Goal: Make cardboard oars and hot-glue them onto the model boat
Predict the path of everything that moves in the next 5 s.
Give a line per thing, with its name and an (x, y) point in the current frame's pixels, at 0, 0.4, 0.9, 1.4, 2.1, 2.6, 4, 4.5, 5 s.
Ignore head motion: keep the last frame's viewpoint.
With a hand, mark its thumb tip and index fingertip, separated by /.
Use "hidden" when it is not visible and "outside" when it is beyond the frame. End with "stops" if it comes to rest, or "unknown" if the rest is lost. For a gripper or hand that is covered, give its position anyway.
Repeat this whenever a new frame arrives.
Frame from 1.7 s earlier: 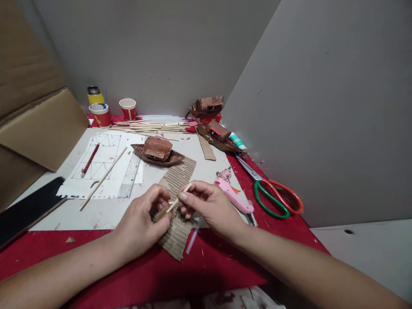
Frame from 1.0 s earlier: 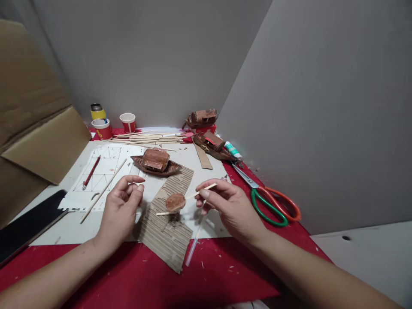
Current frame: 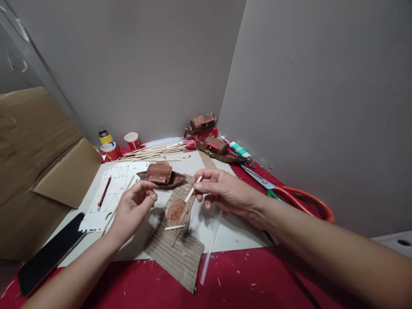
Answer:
cardboard oar with wooden handle: (184, 203) (174, 211) (172, 219) (161, 204) (161, 205) (164, 210) (172, 212) (176, 238) (175, 239)
short wooden stick: (175, 227) (175, 227) (174, 227) (173, 228) (190, 210) (192, 189) (209, 192) (194, 219) (194, 219)
left hand: (158, 194)/(157, 189) (173, 193)/(172, 196) (182, 202)/(176, 197) (167, 189)/(169, 183) (168, 192)/(168, 189) (171, 197)/(173, 192) (175, 193)/(173, 188) (185, 209)/(179, 210) (180, 211)/(179, 214)
right hand: (193, 186)/(194, 184) (189, 189)/(184, 193) (184, 190)/(177, 191) (180, 228)/(177, 232) (198, 212)/(196, 217) (189, 196)/(191, 192) (207, 183)/(209, 188) (216, 202)/(214, 203) (244, 211)/(240, 200)

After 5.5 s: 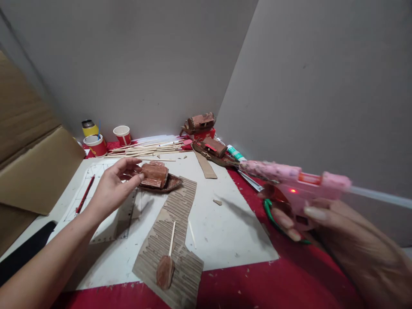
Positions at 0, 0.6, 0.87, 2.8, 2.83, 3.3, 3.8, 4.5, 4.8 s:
short wooden stick: (192, 233) (192, 233) (192, 233) (192, 233) (192, 233) (192, 233) (189, 230) (178, 189) (174, 184)
pink hot glue gun: (297, 189) (214, 178) (207, 184) (225, 198) (226, 200) (215, 211) stops
left hand: (146, 174)/(143, 163) (135, 166)/(131, 171) (140, 170)/(137, 177) (140, 174)/(140, 172) stops
right hand: (291, 196)/(260, 198) (206, 185)/(215, 206) (200, 191)/(211, 208) (222, 211)/(221, 207) (225, 212)/(225, 206) (217, 222)/(218, 220) (200, 234)/(199, 239) (180, 187)/(178, 181) (181, 180)/(177, 181)

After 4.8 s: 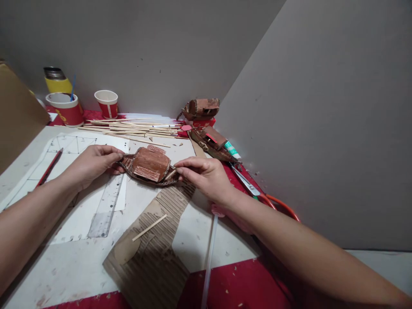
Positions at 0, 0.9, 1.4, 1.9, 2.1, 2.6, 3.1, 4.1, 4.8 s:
short wooden stick: (172, 174) (167, 169) (167, 171) (176, 168) (176, 166) (177, 168) (169, 170) stops
right hand: (179, 170)/(173, 170) (170, 175)/(168, 177) (171, 173)/(169, 176) (180, 163)/(179, 167) (181, 161)/(181, 164) (181, 164)/(180, 168) (174, 171)/(174, 175) (172, 174)/(172, 180) (173, 172)/(172, 176)

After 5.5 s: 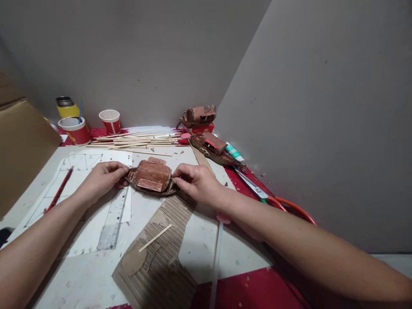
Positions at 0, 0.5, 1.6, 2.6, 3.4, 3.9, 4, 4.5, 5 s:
short wooden stick: (171, 180) (171, 182) (180, 176) (182, 162) (123, 132) (173, 162) (175, 161) (177, 169) hidden
pink hot glue gun: (225, 217) (225, 217) (225, 217) (230, 208) (247, 201) (261, 195) (245, 199) (216, 182) (204, 182)
left hand: (133, 170)/(130, 174) (133, 170)/(129, 174) (125, 159)/(121, 157) (185, 149)/(180, 144) (126, 122)/(117, 118) (174, 154)/(166, 154) (178, 159)/(171, 159) (177, 164)/(175, 167) (167, 155)/(164, 158)
right hand: (176, 180)/(176, 184) (177, 182)/(178, 188) (187, 172)/(183, 171) (239, 218)/(238, 213) unknown

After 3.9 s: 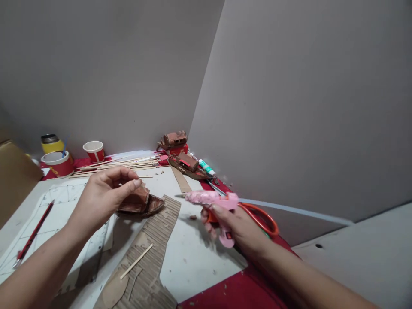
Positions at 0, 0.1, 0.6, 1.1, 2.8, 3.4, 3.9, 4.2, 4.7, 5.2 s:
short wooden stick: (144, 187) (147, 186) (150, 192) hidden hidden hidden hidden hidden hidden (153, 201)
pink hot glue gun: (217, 206) (208, 212) (186, 200) (176, 201) (209, 220) (207, 217) (203, 224) (204, 230) stops
left hand: (144, 181)/(139, 182) (148, 184)/(144, 184) (150, 189)/(149, 191) (142, 181)/(139, 184) (162, 195)/(159, 199) (160, 195)/(158, 201) (161, 197)/(157, 203) (163, 197)/(159, 201) (159, 198)/(157, 202) (137, 208)/(140, 208)
right hand: (211, 206)/(203, 219) (203, 208)/(199, 225) (179, 204)/(187, 220) (169, 206)/(172, 221) (205, 225)/(211, 228) (210, 220)/(211, 220) (209, 230)/(212, 220) (194, 214)/(193, 213) (157, 206)/(157, 209) (157, 205)/(156, 211)

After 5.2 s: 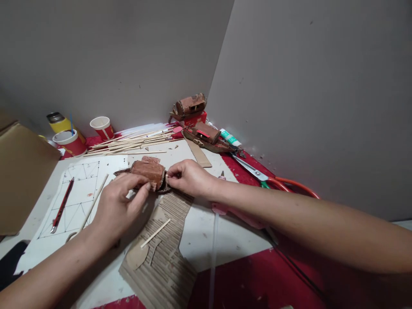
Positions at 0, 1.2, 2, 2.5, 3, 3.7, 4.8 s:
short wooden stick: (166, 177) (167, 178) (196, 186) hidden hidden (210, 242) (267, 182)
brown cardboard model boat: (147, 175) (148, 171) (122, 146) hidden (131, 190) (153, 171) (152, 160)
left hand: (148, 186)/(151, 185) (154, 194)/(155, 192) (118, 202)/(145, 204) unknown
right hand: (171, 181)/(170, 188) (168, 176)/(171, 179) (200, 192)/(199, 208) unknown

